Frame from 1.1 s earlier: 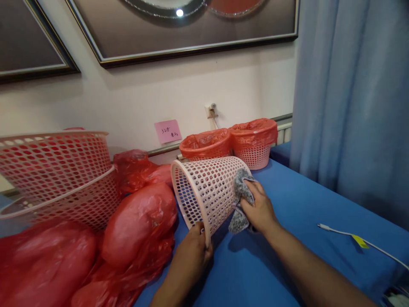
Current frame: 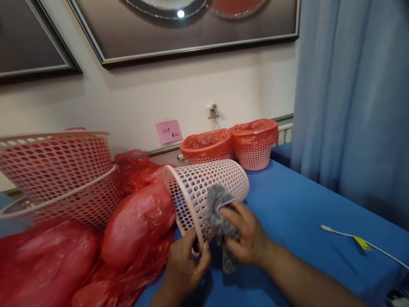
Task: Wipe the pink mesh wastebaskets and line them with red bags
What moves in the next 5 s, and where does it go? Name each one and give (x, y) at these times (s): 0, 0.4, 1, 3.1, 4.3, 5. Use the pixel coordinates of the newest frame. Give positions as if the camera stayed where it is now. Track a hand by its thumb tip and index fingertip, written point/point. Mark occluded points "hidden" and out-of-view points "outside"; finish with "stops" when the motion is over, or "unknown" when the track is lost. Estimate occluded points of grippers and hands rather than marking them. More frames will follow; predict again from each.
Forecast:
pink mesh wastebasket: (204, 196) (204, 196) (208, 195) (211, 191) (212, 190) (206, 196)
grey cleaning cloth: (221, 218) (243, 201) (245, 199) (241, 198) (241, 199) (231, 205)
left hand: (205, 241)/(207, 243) (208, 243)/(209, 246) (205, 254)/(216, 248) (209, 234)/(208, 217) (215, 232)/(218, 219) (194, 233)/(187, 218)
right hand: (229, 234)/(215, 211) (246, 195)/(244, 181) (245, 198)/(244, 181) (243, 199)/(242, 181) (241, 204)/(239, 185) (236, 212)/(231, 191)

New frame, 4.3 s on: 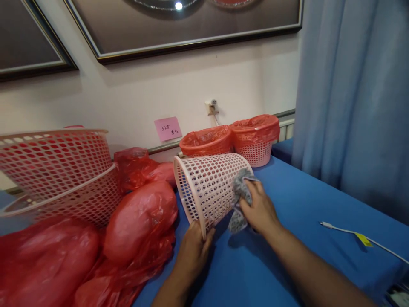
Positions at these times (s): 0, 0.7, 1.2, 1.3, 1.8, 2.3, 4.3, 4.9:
pink mesh wastebasket: (211, 188) (205, 193) (207, 190) (208, 190) (212, 185) (204, 192) (206, 195) (205, 191)
grey cleaning cloth: (241, 196) (230, 202) (210, 232) (225, 210) (215, 225) (231, 204) (243, 196) (210, 228)
left hand: (214, 229)/(217, 217) (193, 231)/(186, 216) (204, 238)/(202, 218) (205, 236)/(205, 218) (208, 238)/(212, 231) (206, 235)/(206, 220) (221, 249)/(222, 229) (205, 239)/(203, 219)
right hand: (241, 201)/(239, 182) (236, 209)/(231, 188) (223, 246)/(206, 222) (232, 218)/(224, 196) (226, 235)/(213, 210) (235, 210)/(228, 189) (246, 193)/(244, 177) (223, 252)/(205, 230)

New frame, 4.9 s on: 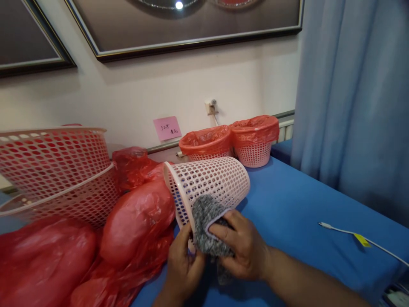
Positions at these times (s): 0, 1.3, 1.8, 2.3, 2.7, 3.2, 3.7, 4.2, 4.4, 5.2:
pink mesh wastebasket: (205, 191) (212, 186) (208, 189) (205, 193) (205, 192) (209, 194) (209, 194) (206, 199) (211, 190) (203, 197)
grey cleaning cloth: (210, 229) (215, 222) (219, 217) (239, 195) (242, 197) (210, 235) (223, 214) (238, 196) (211, 234) (227, 211)
left hand: (204, 240)/(203, 220) (208, 243)/(217, 227) (212, 236)/(218, 227) (211, 239)/(219, 231) (213, 239)/(215, 218) (199, 242)/(190, 215) (196, 235)/(197, 219) (203, 250)/(208, 227) (212, 251)/(220, 231) (202, 233)/(205, 217)
right hand: (222, 252)/(205, 230) (226, 235)/(211, 214) (228, 232)/(215, 211) (242, 202)/(235, 184) (243, 198)/(238, 181) (223, 254)/(204, 236) (231, 227)/(219, 205) (242, 203)/(236, 184) (222, 252)/(204, 230) (233, 225)/(220, 204)

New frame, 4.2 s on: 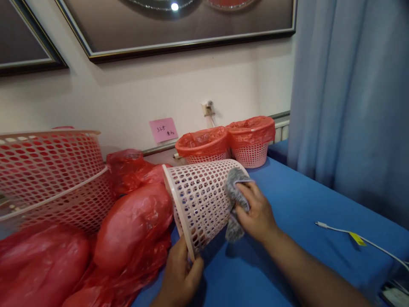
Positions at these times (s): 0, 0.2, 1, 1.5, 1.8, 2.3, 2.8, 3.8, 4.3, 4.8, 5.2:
pink mesh wastebasket: (203, 201) (209, 192) (201, 199) (213, 198) (209, 197) (202, 196) (197, 203) (183, 203) (179, 205) stops
grey cleaning cloth: (236, 198) (209, 237) (225, 214) (248, 192) (216, 224) (219, 216) (257, 190) (241, 206) (239, 210) (237, 204) (241, 204)
left hand: (201, 254)/(206, 229) (210, 255)/(218, 234) (200, 237)/(202, 220) (209, 250)/(222, 232) unknown
right hand: (240, 205)/(234, 185) (220, 256)/(202, 234) (231, 227)/(217, 206) (249, 196)/(245, 177) (227, 238)/(212, 216) (231, 225)/(217, 205) (261, 183)/(257, 170) (244, 197)/(239, 182) (239, 200)/(233, 186) (240, 190)/(236, 178) (239, 189)/(231, 178)

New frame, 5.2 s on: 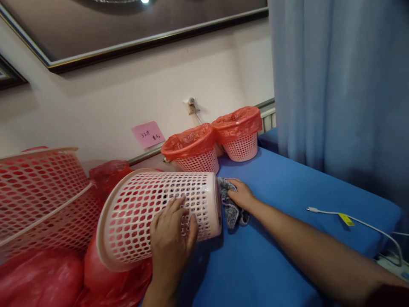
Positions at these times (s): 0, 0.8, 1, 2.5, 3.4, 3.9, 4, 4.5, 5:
pink mesh wastebasket: (160, 215) (162, 210) (162, 210) (161, 207) (158, 209) (158, 205) (157, 206) (158, 207) (158, 203)
grey cleaning cloth: (231, 204) (220, 186) (220, 189) (227, 213) (232, 221) (227, 221) (227, 222) (227, 223) (224, 219)
left hand: (192, 215)/(191, 213) (190, 216)/(191, 217) (190, 217)/(191, 217) (190, 215)/(191, 216) (189, 212)/(189, 204) (188, 211)/(187, 200) (185, 211)/(183, 197) (183, 211)/(181, 196) (184, 209)/(181, 207)
right hand: (228, 188)/(219, 178) (222, 186)/(209, 175) (222, 184)/(210, 173) (223, 200)/(217, 194) (223, 209)/(217, 206) (220, 211)/(211, 204) (220, 212)/(211, 205) (220, 213)/(211, 206) (220, 208)/(209, 200)

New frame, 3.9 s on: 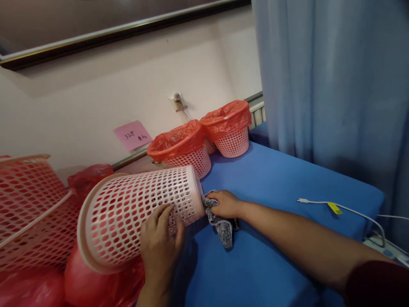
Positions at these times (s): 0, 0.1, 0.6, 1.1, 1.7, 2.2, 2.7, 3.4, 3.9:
pink mesh wastebasket: (142, 213) (141, 215) (142, 215) (143, 210) (143, 211) (141, 216) (134, 227) stops
grey cleaning cloth: (220, 220) (220, 221) (220, 223) (217, 219) (219, 224) (216, 217) (218, 226) (203, 200) (207, 204)
left hand: (176, 216)/(174, 204) (173, 216)/(169, 202) (171, 216)/(168, 201) (173, 214)/(170, 212) (169, 213)/(166, 209) (160, 183)/(155, 182) (158, 209)/(149, 202) (157, 216)/(148, 207) (157, 216)/(149, 208)
right hand: (212, 211)/(203, 204) (212, 212)/(203, 205) (213, 213)/(203, 207) (212, 208)/(200, 201) (212, 213)/(203, 209) (211, 205)/(200, 196) (210, 211)/(201, 205) (203, 196)/(196, 179) (206, 198)/(200, 185)

